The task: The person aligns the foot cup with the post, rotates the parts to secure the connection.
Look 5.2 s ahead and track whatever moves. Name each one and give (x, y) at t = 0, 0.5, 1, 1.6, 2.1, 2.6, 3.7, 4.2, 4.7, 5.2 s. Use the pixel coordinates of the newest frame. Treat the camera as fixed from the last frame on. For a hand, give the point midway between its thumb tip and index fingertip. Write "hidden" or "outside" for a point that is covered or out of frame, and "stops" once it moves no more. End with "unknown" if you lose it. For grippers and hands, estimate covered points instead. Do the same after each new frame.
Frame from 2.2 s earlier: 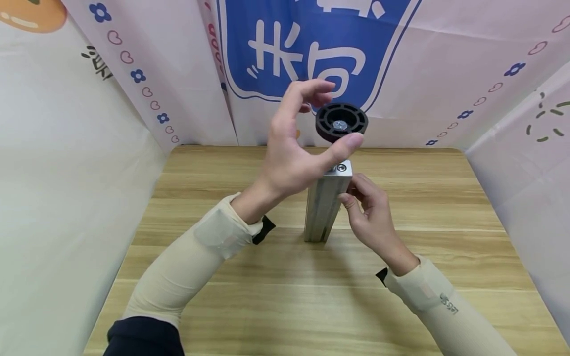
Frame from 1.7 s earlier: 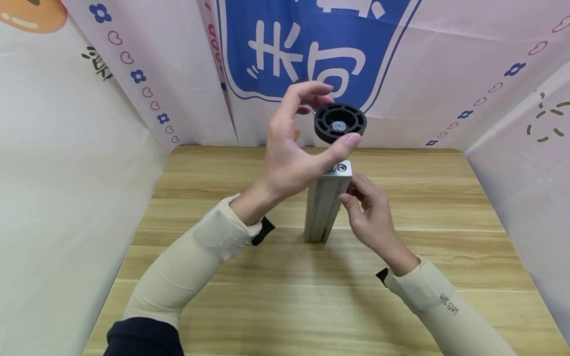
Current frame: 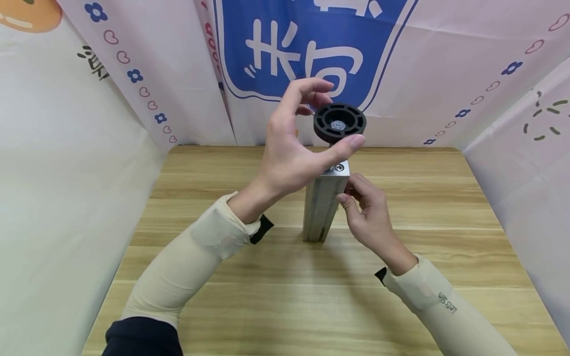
left hand: (336, 114) (331, 114) (326, 112) (334, 115) (331, 115) (323, 112) (330, 112) (323, 112) (319, 109) (328, 114)

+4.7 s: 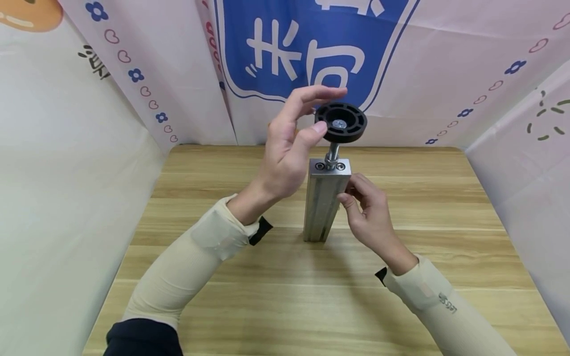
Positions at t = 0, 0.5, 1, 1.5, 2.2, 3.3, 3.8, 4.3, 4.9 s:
left hand: (321, 109) (329, 113) (334, 118) (326, 116) (322, 110) (325, 112) (323, 109) (332, 116) (329, 115)

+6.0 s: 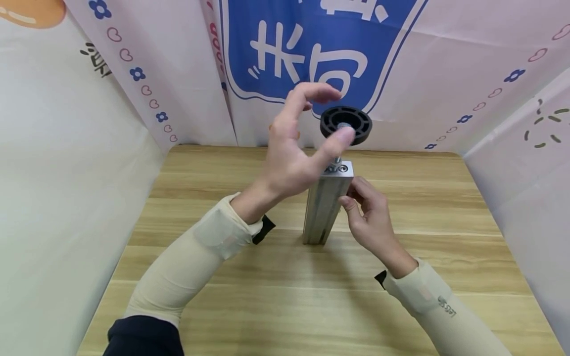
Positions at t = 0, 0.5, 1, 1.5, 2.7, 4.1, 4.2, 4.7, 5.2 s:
left hand: (334, 114) (340, 117) (331, 112) (321, 113) (338, 119) (334, 117) (338, 117) (337, 117) (327, 117)

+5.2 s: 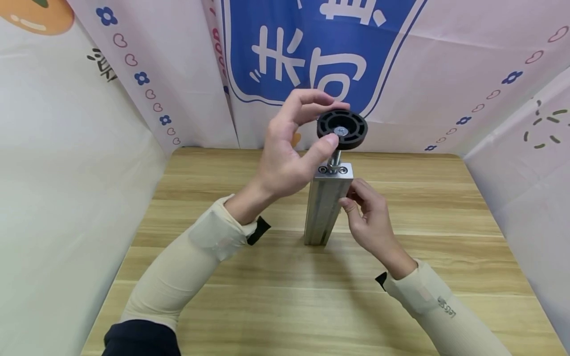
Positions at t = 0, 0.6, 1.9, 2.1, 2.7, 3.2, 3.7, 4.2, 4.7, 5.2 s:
left hand: (325, 118) (336, 121) (329, 121) (328, 119) (336, 122) stops

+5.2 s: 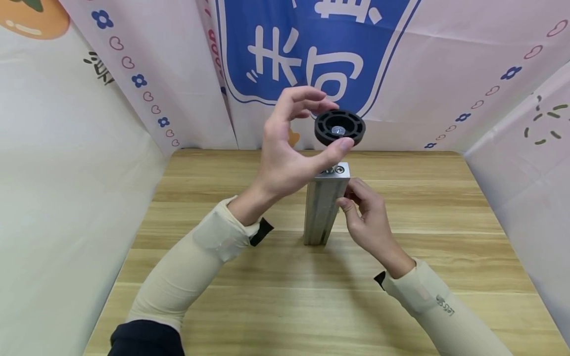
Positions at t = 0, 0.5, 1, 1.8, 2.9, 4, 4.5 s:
black foot cup with threaded stem: (339, 130) (341, 132) (341, 134) (338, 132) (328, 133) (261, 134) (240, 157)
left hand: (327, 120) (325, 122) (324, 124) (318, 124) (307, 123) (235, 131) (217, 156)
right hand: (325, 191) (326, 192) (328, 192) (322, 215) (322, 214) (336, 212) (336, 210)

